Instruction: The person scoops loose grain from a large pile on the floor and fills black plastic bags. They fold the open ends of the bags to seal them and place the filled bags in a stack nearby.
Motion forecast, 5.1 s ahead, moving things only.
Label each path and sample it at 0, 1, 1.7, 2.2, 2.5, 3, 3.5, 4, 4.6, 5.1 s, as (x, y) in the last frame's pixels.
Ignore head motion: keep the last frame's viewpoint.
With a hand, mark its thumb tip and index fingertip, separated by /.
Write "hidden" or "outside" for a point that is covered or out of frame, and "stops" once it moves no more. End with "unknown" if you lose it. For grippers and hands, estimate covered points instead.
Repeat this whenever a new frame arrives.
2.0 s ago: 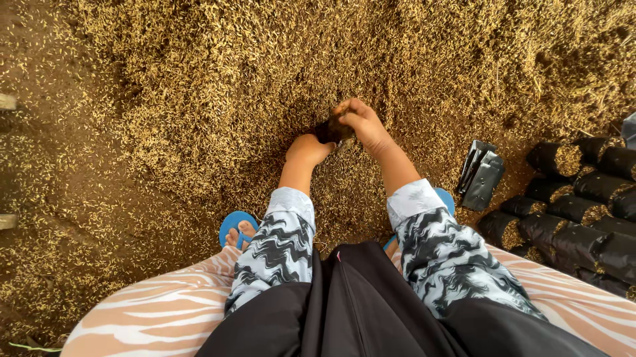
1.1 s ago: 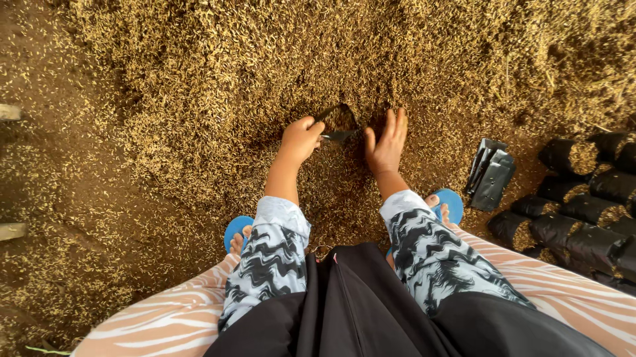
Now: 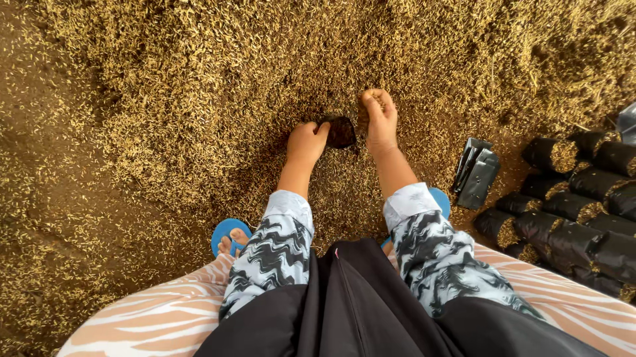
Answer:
left hand: (328, 124)/(317, 135) (322, 128)/(320, 130) (329, 124)/(320, 123) (329, 130)/(316, 143) (327, 130)/(313, 138) (329, 130)/(315, 142) (329, 130)/(317, 144) (328, 130)/(316, 143) (327, 136)/(321, 138) (321, 138)/(319, 143)
right hand: (365, 97)/(365, 98) (332, 166)/(332, 135) (336, 123)/(345, 118) (341, 132)/(353, 132) (349, 131)/(357, 133) (367, 112)/(360, 103) (376, 80)/(368, 60) (348, 105)/(351, 90) (346, 112)/(343, 107) (335, 161)/(329, 131)

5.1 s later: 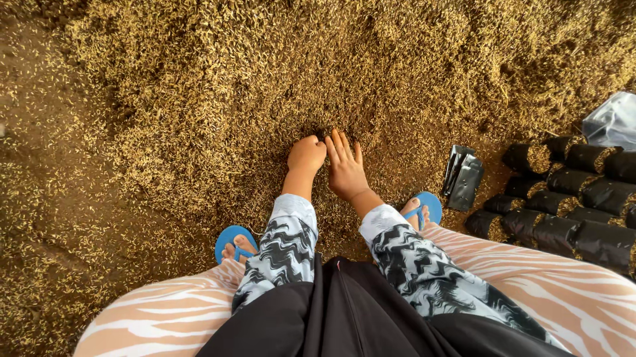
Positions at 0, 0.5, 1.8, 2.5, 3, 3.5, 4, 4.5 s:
black plastic planting bag: (328, 140) (330, 138) (330, 138) (329, 143) (380, 123) (601, 84) (561, 117) (522, 137)
left hand: (320, 144)/(318, 149) (322, 143)/(315, 139) (322, 143)/(314, 153) (316, 141)/(314, 144) (342, 126)/(335, 133) (432, 125)/(424, 123) (415, 126)/(411, 124) (401, 129)/(398, 127)
right hand: (334, 165)/(328, 136) (344, 146)/(335, 134) (343, 136)/(338, 127) (329, 169)/(326, 137) (344, 141)/(350, 108) (536, 114)/(564, 73) (519, 148)/(544, 124) (476, 168)/(493, 148)

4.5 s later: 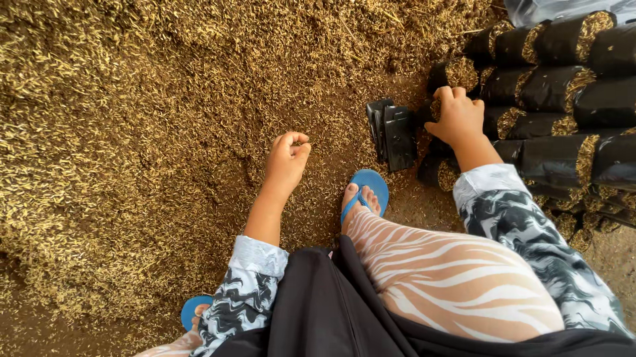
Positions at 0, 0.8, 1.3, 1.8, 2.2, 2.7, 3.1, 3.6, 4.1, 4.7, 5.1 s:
black plastic planting bag: (439, 111) (428, 95) stops
stack of flat black plastic bags: (393, 135) (389, 123) (356, 112) (336, 106) (310, 98) (310, 98) (310, 98) (310, 98) (310, 100) (346, 103) (343, 104)
left hand: (308, 146)/(306, 142) (298, 154)/(296, 151) (293, 158)/(290, 155) (282, 164)/(280, 161) (266, 174)/(263, 169) (268, 173)/(266, 169) (271, 170)/(269, 166) (273, 168)/(271, 165) (310, 150)/(292, 121) (324, 152)/(317, 127) (324, 128)/(313, 123)
right hand: (429, 126)/(439, 94) (376, 147)/(404, 118) (335, 132)/(348, 99) (345, 131)/(366, 114) (366, 164)/(388, 142) (361, 122)/(358, 124) (344, 96)/(337, 96) (356, 80)/(352, 76) (317, 121)/(333, 104) (338, 129)/(355, 118) (338, 125)/(343, 123)

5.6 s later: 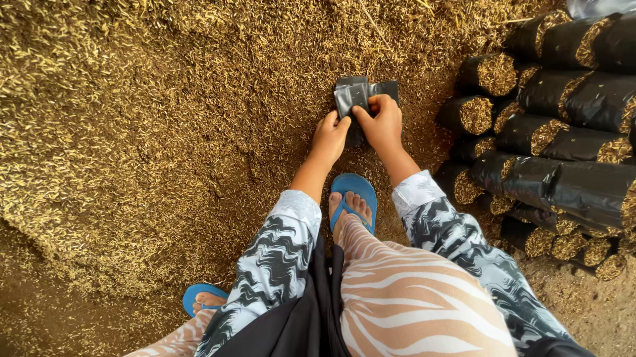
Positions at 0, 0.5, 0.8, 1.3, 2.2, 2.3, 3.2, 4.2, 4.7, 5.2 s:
stack of flat black plastic bags: (361, 107) (357, 105) (370, 102) (368, 107) (370, 107) (371, 108) (365, 102) (373, 132) stops
black plastic planting bag: hidden hidden hidden hidden hidden hidden (391, 99) (315, 122) (281, 144) (275, 151)
left hand: (347, 119)/(341, 117) (345, 114)/(345, 115) (361, 109)/(353, 105) (353, 121)/(340, 105) (366, 107)/(360, 102) (365, 112)/(359, 116) (350, 101)/(351, 105) (308, 131)/(306, 134) (266, 155)/(265, 156) (264, 154)/(263, 158)
right hand: (355, 110)/(373, 101) (359, 115)/(372, 94) (378, 107)/(393, 90) (370, 114)/(388, 109) (383, 108)/(385, 108) (383, 106)/(387, 106) (398, 91)/(395, 94) (317, 123)/(319, 111) (281, 142)/(282, 136) (286, 156)/(282, 147)

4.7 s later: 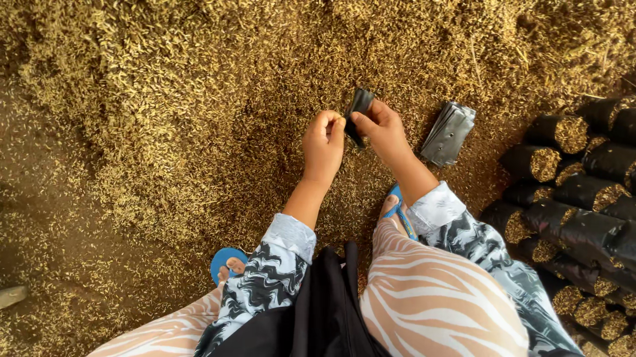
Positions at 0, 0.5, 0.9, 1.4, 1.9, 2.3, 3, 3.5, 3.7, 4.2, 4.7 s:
black plastic planting bag: (358, 115) (352, 119) (355, 120) (361, 122) (380, 114) (361, 114) (354, 113) (367, 124) (368, 124) (375, 127) (370, 117)
left hand: (342, 121)/(340, 121) (342, 118)/(338, 122) (337, 116)/(330, 122) (350, 128)/(347, 103) (361, 111)/(347, 101) (339, 110)/(341, 109) (332, 110)/(331, 111) (346, 114)/(342, 113) (350, 113)/(347, 108) (355, 114)/(352, 103) (347, 102)/(336, 119)
right hand: (357, 114)/(358, 109) (358, 128)/(360, 118) (357, 131)/(368, 113) (375, 119)/(370, 94) (389, 121)/(400, 93) (384, 122)/(386, 106) (366, 134)/(374, 128) (378, 112)/(367, 128) (376, 114)/(377, 135) (392, 108)/(376, 112) (357, 142)/(356, 128)

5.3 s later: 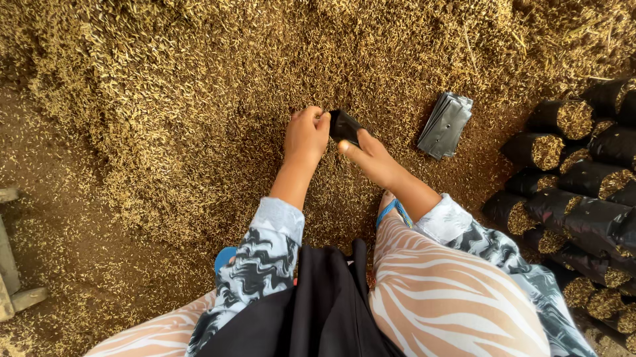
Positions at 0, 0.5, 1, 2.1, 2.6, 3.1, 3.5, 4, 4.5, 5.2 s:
black plastic planting bag: (344, 128) (347, 129) (321, 140) (316, 149) (315, 146) (304, 153) stops
left hand: (326, 116)/(321, 116) (352, 146)/(334, 126) (303, 137)/(300, 137) (302, 140)/(299, 133) (300, 142)/(298, 140) (284, 148)/(282, 153) (303, 156)/(289, 148) (303, 163)/(295, 148) (290, 157)/(289, 156) (307, 170)/(300, 172)
right hand: (345, 145)/(345, 145) (346, 127)/(330, 137) (346, 76)/(345, 66) (314, 130)/(314, 121) (325, 143)/(318, 125) (317, 133)/(314, 110) (334, 132)/(334, 125) (310, 147)/(308, 142) (327, 146)/(323, 139) (319, 97)/(311, 73)

